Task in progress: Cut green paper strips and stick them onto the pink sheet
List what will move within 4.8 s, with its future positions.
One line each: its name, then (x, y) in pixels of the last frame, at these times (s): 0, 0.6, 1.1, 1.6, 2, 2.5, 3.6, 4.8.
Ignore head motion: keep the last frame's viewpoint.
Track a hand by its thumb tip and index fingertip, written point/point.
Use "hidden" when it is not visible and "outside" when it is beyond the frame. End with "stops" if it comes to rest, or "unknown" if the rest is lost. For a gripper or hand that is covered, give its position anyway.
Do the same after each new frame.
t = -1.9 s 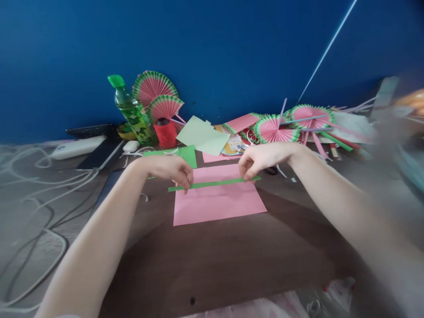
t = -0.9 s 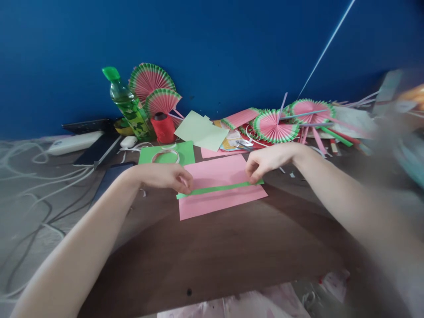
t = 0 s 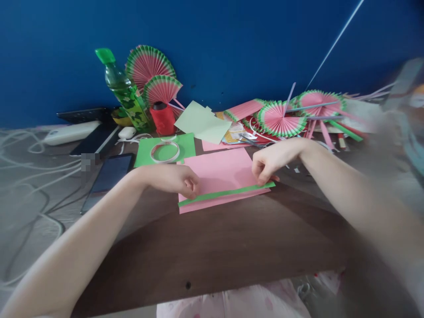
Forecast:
left hand: (191, 197)/(189, 200) (193, 205)/(192, 208) (193, 206)/(192, 207) (192, 206)/(191, 207) (192, 205)/(190, 206) (194, 206)/(190, 202) (217, 187)/(214, 186) (227, 198)/(240, 183)

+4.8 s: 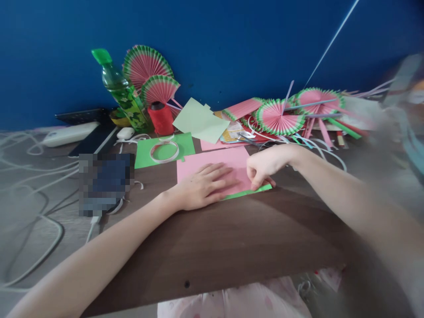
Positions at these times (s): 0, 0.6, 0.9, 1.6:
green paper strip: (230, 197) (248, 192) (252, 192) (252, 191)
left hand: (225, 197)/(238, 182) (222, 198)/(243, 194) stops

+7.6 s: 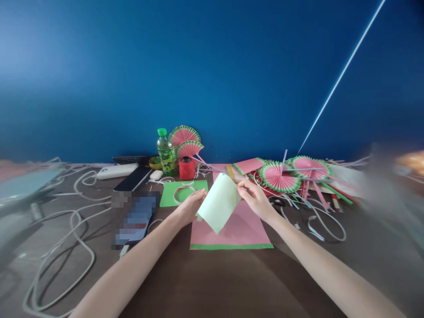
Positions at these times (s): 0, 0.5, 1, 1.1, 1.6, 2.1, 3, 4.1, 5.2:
pale green paper sheet: (219, 202) (231, 187) (213, 191) (214, 191) (211, 187) (211, 187) (211, 188) (210, 187) (196, 172)
black-handled scissors: (276, 201) (276, 201) (276, 201) (276, 201) (276, 201) (267, 208) (264, 187) (271, 175) (235, 210)
left hand: (208, 190)/(213, 197) (201, 184)/(220, 200) (208, 194)/(204, 185) (208, 195)/(205, 185) (205, 195)/(203, 189) (204, 196)/(203, 189) (204, 196)/(203, 191) (204, 196)/(203, 190) (192, 185)/(192, 176)
right hand: (237, 189)/(240, 196) (249, 179)/(249, 186) (236, 194)/(236, 202) (236, 185)/(232, 195) (235, 180)/(235, 184) (275, 200)/(269, 197) (273, 179)/(270, 184) (277, 181)/(271, 173) (238, 208)/(233, 200)

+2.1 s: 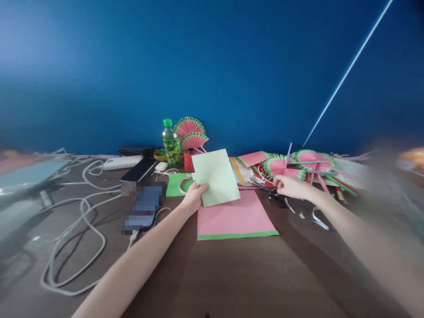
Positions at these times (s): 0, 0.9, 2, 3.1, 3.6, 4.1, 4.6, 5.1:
pale green paper sheet: (216, 178) (216, 178) (215, 178) (201, 163) stops
black-handled scissors: (274, 194) (274, 172) (280, 161) (249, 187) stops
left hand: (210, 185)/(209, 179) (210, 185)/(209, 180) (209, 185)/(209, 180) (198, 174)/(198, 166) (201, 177)/(200, 168) stops
right hand: (280, 191)/(274, 188) (279, 169)/(276, 173) (282, 171)/(277, 163) (244, 196)/(239, 189) (242, 199)/(237, 191) stops

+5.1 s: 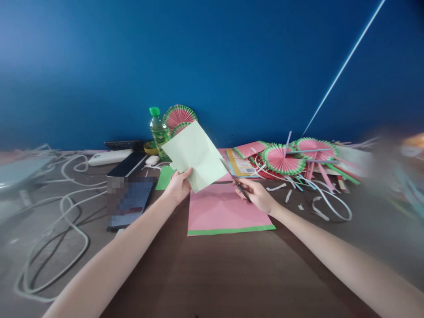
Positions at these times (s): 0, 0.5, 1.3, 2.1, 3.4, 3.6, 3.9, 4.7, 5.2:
pale green paper sheet: (195, 156) (202, 161) (203, 163) (207, 167) (208, 169) (208, 169) (208, 169) (213, 173) (214, 174)
left hand: (192, 169)/(191, 160) (199, 173)/(200, 165) (199, 173)/(199, 166) (204, 179)/(204, 173) (205, 180)/(206, 174) (205, 180)/(206, 173) (205, 180)/(206, 172) (210, 183)/(211, 179) (211, 185)/(212, 179)

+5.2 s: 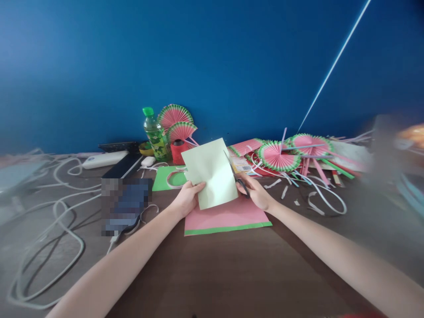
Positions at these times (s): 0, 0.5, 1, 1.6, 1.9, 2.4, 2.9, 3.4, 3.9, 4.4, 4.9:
pale green paper sheet: (210, 173) (212, 176) (217, 179) (218, 181) (219, 181) (221, 183) (223, 186) (224, 188) (224, 188) (208, 170) (178, 148)
black-handled scissors: (238, 176) (238, 175) (241, 177) (242, 176) (242, 176) (243, 176) (244, 176) (244, 175) (244, 176) (245, 173) (233, 186)
left hand: (207, 184)/(208, 178) (209, 185)/(211, 180) (213, 187)/(215, 181) (213, 188)/(214, 182) (214, 189)/(215, 182) (214, 191)/(217, 186) (215, 193)/(218, 185) (217, 194)/(219, 188) (217, 194)/(219, 188) (206, 182)/(207, 175) (177, 160)/(183, 153)
right hand: (236, 183)/(233, 182) (236, 185)/(231, 180) (237, 184)/(231, 177) (238, 182)/(233, 178) (239, 181)/(233, 177) (239, 182)/(233, 177) (239, 181)/(234, 177) (241, 180)/(236, 176) (240, 179)/(235, 175) (242, 175)/(238, 175) (231, 194)/(228, 189)

